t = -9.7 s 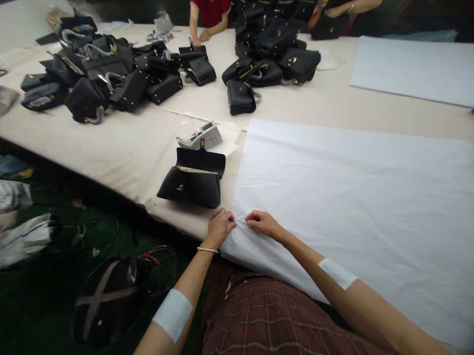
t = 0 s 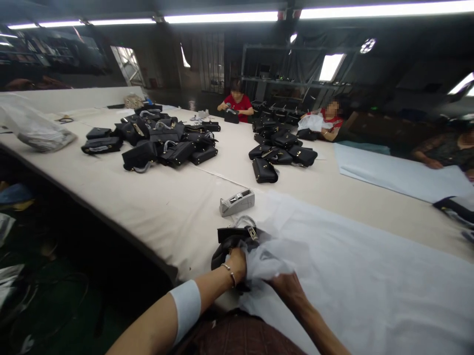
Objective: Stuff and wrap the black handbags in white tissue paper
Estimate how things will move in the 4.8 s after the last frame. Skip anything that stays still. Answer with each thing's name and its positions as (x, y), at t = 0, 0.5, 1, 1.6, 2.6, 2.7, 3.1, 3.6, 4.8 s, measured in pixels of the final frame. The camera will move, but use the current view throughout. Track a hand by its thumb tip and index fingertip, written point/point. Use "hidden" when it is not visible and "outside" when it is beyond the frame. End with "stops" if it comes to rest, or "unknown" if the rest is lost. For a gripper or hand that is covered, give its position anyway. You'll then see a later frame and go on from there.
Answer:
black handbag with gold clasp: (231, 247) (229, 253) (231, 249) (233, 252) (239, 248) (240, 249) (236, 283) (237, 276) (235, 261)
large white tissue sheet: (268, 259) (253, 247) (257, 250) (258, 256) (248, 255) (247, 249) (237, 256) (236, 255) (234, 247)
left hand: (249, 273)/(249, 265) (245, 254)/(243, 262) (243, 276)/(250, 267) (246, 287)/(241, 266) (244, 253)/(245, 253) (243, 248)/(245, 249) (230, 252)/(231, 251) (236, 264)/(229, 268) (241, 261)/(240, 248)

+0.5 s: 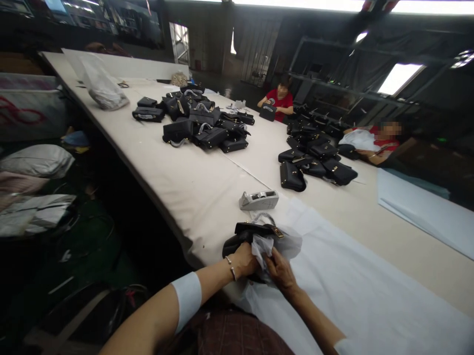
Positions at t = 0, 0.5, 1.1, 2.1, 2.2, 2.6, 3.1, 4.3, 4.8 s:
black handbag with gold clasp: (243, 245) (247, 242) (247, 246) (253, 243) (254, 245) (245, 275) (247, 268) (246, 254) (246, 255)
large white tissue sheet: (268, 248) (274, 251) (271, 258) (261, 253) (261, 247) (249, 250) (250, 249) (247, 240) (247, 240)
left hand: (258, 251)/(255, 258) (255, 271)/(263, 265) (253, 282)/(251, 261) (258, 250)/(257, 250) (258, 245)/(258, 246) (244, 244)/(245, 243) (249, 257)/(241, 259) (251, 256)/(252, 243) (250, 254)/(252, 245)

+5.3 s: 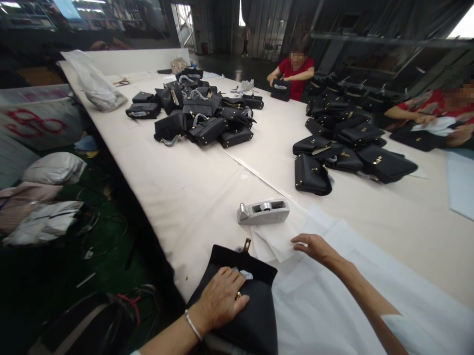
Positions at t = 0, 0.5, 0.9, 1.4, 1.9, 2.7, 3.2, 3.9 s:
black handbag with gold clasp: (238, 301) (240, 300) (239, 302) hidden hidden (231, 304) (233, 311) (234, 304)
small white tissue sheet: (279, 240) (269, 215) (273, 242) (204, 329) (236, 296) (242, 286) (236, 295) (233, 296)
gray tape dispenser: (264, 212) (264, 206) (264, 195) stops
right hand: (295, 247)/(290, 244) (295, 215)/(294, 219) (292, 220)/(294, 223) (256, 320)/(250, 320) (267, 299)/(252, 290) (232, 311)/(227, 283) (249, 287)/(244, 284) (244, 342)/(240, 310)

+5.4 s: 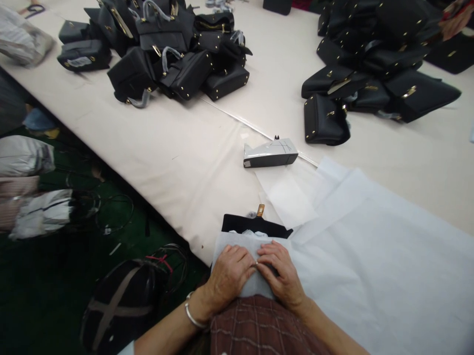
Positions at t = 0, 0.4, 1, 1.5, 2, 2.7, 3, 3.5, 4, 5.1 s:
black handbag with gold clasp: (253, 258) (253, 255) (254, 256) (254, 257) (255, 258) (255, 260) (255, 262) (255, 261) (254, 261) (251, 269)
left hand: (254, 265)/(253, 268) (253, 259)/(252, 259) (254, 257)/(255, 255) (255, 255)/(258, 257) (260, 257)/(260, 252) (254, 270)/(260, 261) (252, 273)/(263, 267) (257, 268)/(262, 262) (258, 271)/(258, 268) (269, 277)/(269, 254)
right hand: (261, 264)/(259, 264) (258, 261)/(257, 260) (261, 260)/(259, 258) (267, 263)/(262, 267) (265, 262)/(259, 253) (265, 263)/(257, 261) (275, 255)/(268, 254) (265, 251)/(259, 248) (269, 214)/(271, 201) (258, 230)/(262, 229)

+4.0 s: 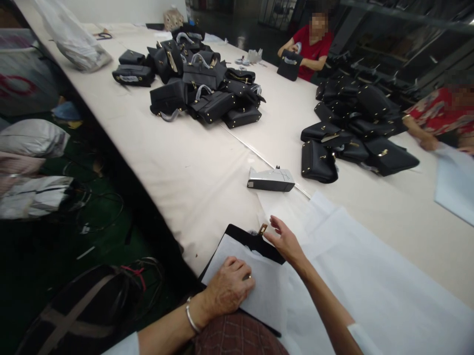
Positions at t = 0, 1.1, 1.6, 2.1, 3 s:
small white tissue sheet: (248, 280) (247, 282) (246, 279) (239, 288) (239, 291)
left hand: (249, 289)/(250, 285) (259, 295)/(262, 271) (269, 292)/(263, 264) (231, 294)/(231, 267) (231, 294)/(232, 269)
right hand: (266, 232)/(268, 221) (255, 243)/(259, 244) (256, 246)/(255, 247) (254, 286)/(249, 284) (253, 292)/(246, 288)

